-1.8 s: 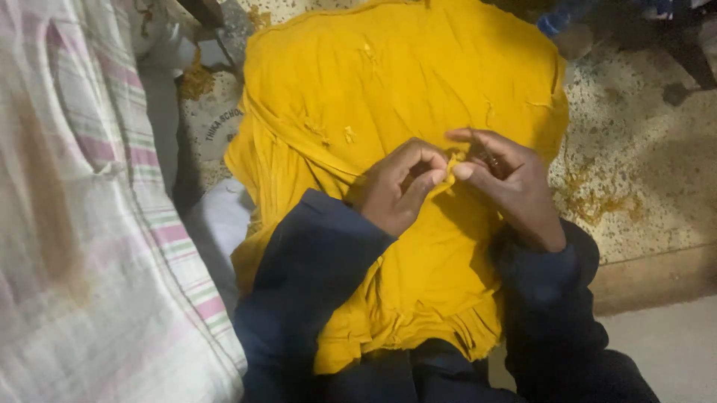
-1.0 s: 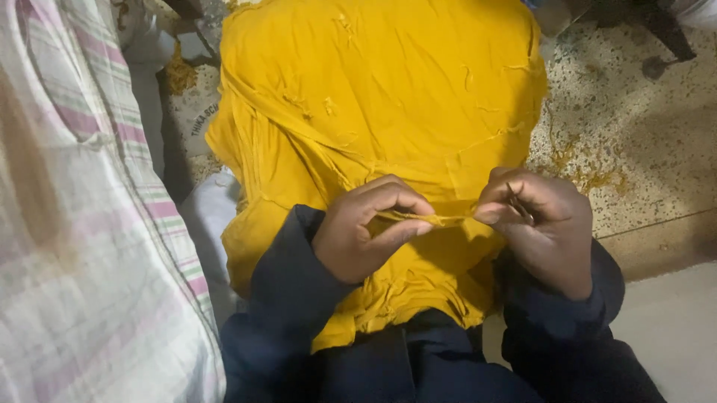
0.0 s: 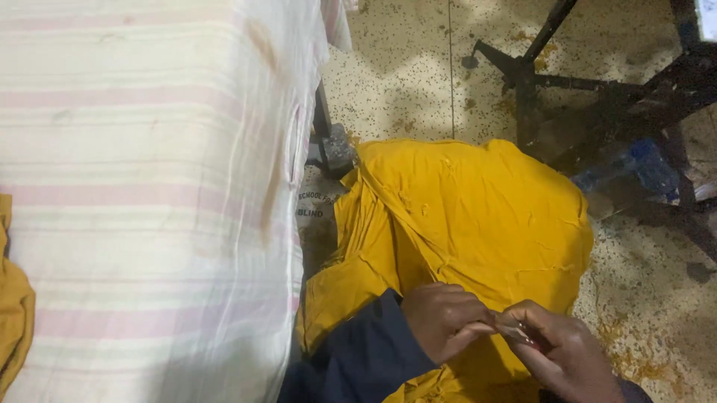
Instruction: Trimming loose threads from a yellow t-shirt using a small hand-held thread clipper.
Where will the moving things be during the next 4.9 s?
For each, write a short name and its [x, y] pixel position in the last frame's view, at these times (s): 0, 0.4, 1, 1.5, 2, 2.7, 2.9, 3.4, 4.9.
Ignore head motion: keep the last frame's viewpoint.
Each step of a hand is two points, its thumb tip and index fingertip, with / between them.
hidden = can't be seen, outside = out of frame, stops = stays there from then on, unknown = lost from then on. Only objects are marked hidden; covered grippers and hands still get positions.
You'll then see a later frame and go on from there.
yellow t-shirt: [459, 364] [453, 328] [460, 324] [460, 326] [461, 326] [465, 322] [471, 316] [412, 338] [467, 311]
small red-handled thread clipper: [522, 335] [502, 309] [485, 307] [485, 311] [486, 307] [489, 308] [493, 310] [551, 289] [496, 267]
left hand: [489, 329]/[494, 322] [461, 293]/[462, 294] [463, 293]/[466, 294] [464, 297]/[469, 299] [462, 306]/[462, 286] [470, 304]/[472, 297] [470, 301]/[474, 283] [287, 262]/[276, 258] [469, 247]/[472, 249]
right hand: [505, 332]/[501, 337] [504, 322]/[509, 307] [481, 315]/[486, 314] [483, 318]/[484, 316] [487, 313]/[488, 312] [488, 313]/[492, 314] [492, 313]/[495, 313] [531, 291]/[537, 277] [488, 275]/[498, 261]

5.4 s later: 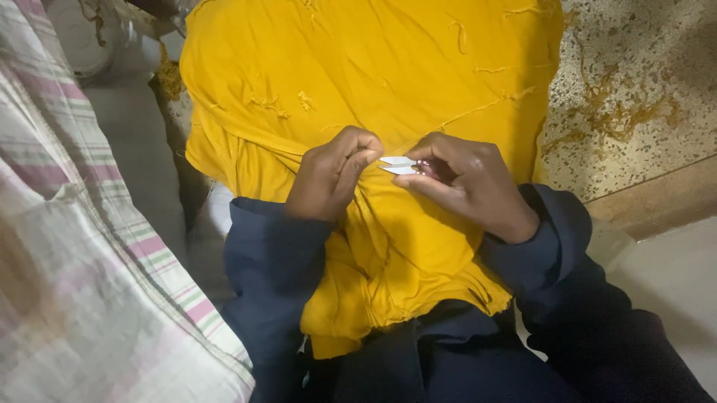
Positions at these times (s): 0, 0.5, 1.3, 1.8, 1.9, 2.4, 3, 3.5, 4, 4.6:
yellow t-shirt: [398, 241] [405, 239] [429, 265] [419, 280] [426, 269] [439, 257] [442, 259] [441, 259] [444, 263] hidden
small red-handled thread clipper: [410, 167] [490, 114] [496, 154] [473, 173] [490, 186] [478, 201] [476, 203] [476, 205] [488, 198] [438, 174]
left hand: [370, 147]/[379, 151] [341, 131]/[351, 132] [454, 176]/[463, 169] [418, 195]/[421, 192] [416, 190]/[417, 187] [435, 202]/[434, 190] [444, 209]/[443, 196] [440, 212]/[442, 200] [421, 238]/[425, 234] [194, 315]/[196, 304]
right hand: [401, 183]/[410, 161] [474, 133]/[484, 110] [479, 163]/[477, 151] [446, 192]/[459, 148] [464, 199]/[477, 169] [465, 214]/[459, 198] [462, 213]/[464, 200] [465, 216]/[466, 199] [476, 216]/[477, 194] [430, 189]/[434, 154]

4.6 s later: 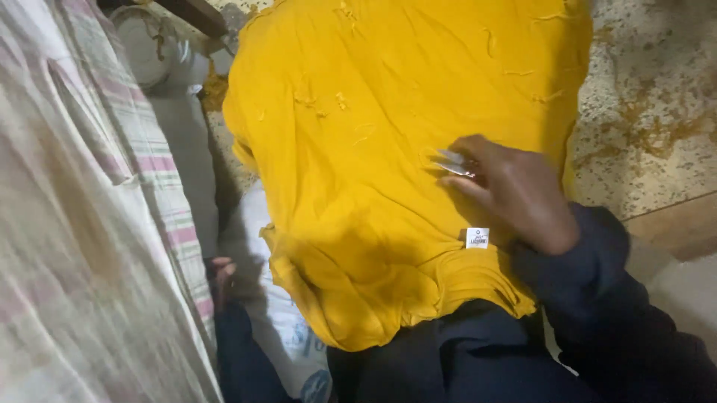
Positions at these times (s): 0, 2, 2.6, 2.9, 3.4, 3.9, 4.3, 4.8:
yellow t-shirt: [403, 140] [380, 273] [401, 326] [403, 332] [407, 339] [411, 357] stops
small red-handled thread clipper: [459, 167] [525, 366] [561, 374] [559, 379] outside outside outside outside
left hand: [229, 295]/[230, 286] [282, 343]/[286, 334] [492, 379]/[472, 372] [507, 396]/[499, 381] [485, 379]/[481, 373] [489, 399]/[475, 385] [492, 402]/[496, 402] outside/[485, 396]
right hand: [452, 181]/[456, 148] [506, 360]/[503, 356] [537, 367]/[532, 372] [536, 375]/[534, 378] outside/[518, 402] outside outside outside/[530, 400]

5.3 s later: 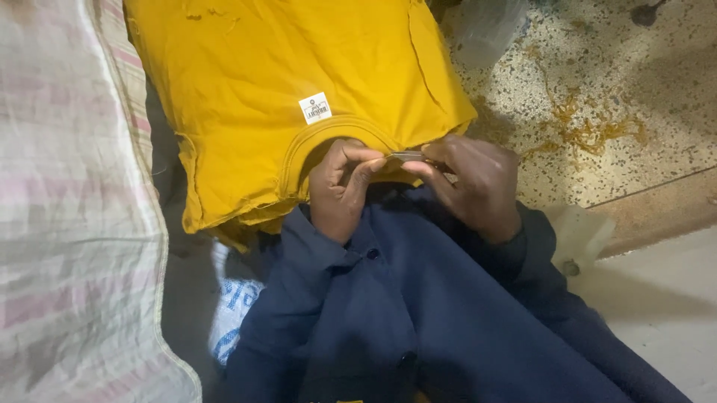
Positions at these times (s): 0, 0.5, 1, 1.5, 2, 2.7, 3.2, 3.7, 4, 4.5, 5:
yellow t-shirt: [300, 73] [299, 71] [287, 68] [305, 68] [294, 72] [302, 75] [317, 80] [321, 78] [319, 78] [322, 80] [316, 83]
small red-handled thread clipper: [414, 157] [445, 151] [387, 154] [434, 116] [426, 107] [442, 116] [422, 149] [413, 155] [449, 126] [409, 152] [398, 158]
left hand: [375, 155]/[378, 152] [361, 150]/[367, 147] [352, 154]/[356, 152] [405, 223]/[401, 184] [362, 115]/[395, 116] [368, 130]/[376, 138] [366, 129]/[374, 137] [368, 131]/[379, 127] [387, 152]/[394, 136] [356, 133]/[356, 134] [357, 138]/[356, 141]
right hand: [406, 164]/[423, 152] [428, 162]/[446, 144] [373, 156]/[382, 128] [412, 128]/[406, 118] [409, 130]/[404, 106] [415, 124]/[432, 102] [407, 159]/[419, 143] [393, 147]/[396, 147] [421, 135]/[417, 139] [391, 169]/[404, 143] [388, 170]/[404, 155]

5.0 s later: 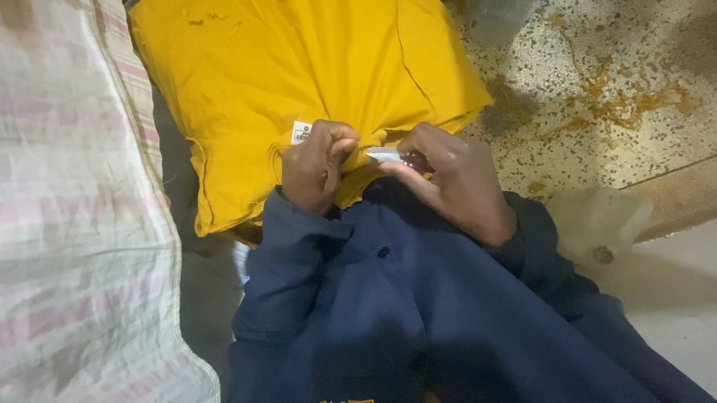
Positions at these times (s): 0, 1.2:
small red-handled thread clipper: [394, 156] [401, 123]
left hand: [350, 138]/[350, 141] [265, 126]/[219, 98]
right hand: [384, 169]/[400, 152] [380, 131]/[383, 141]

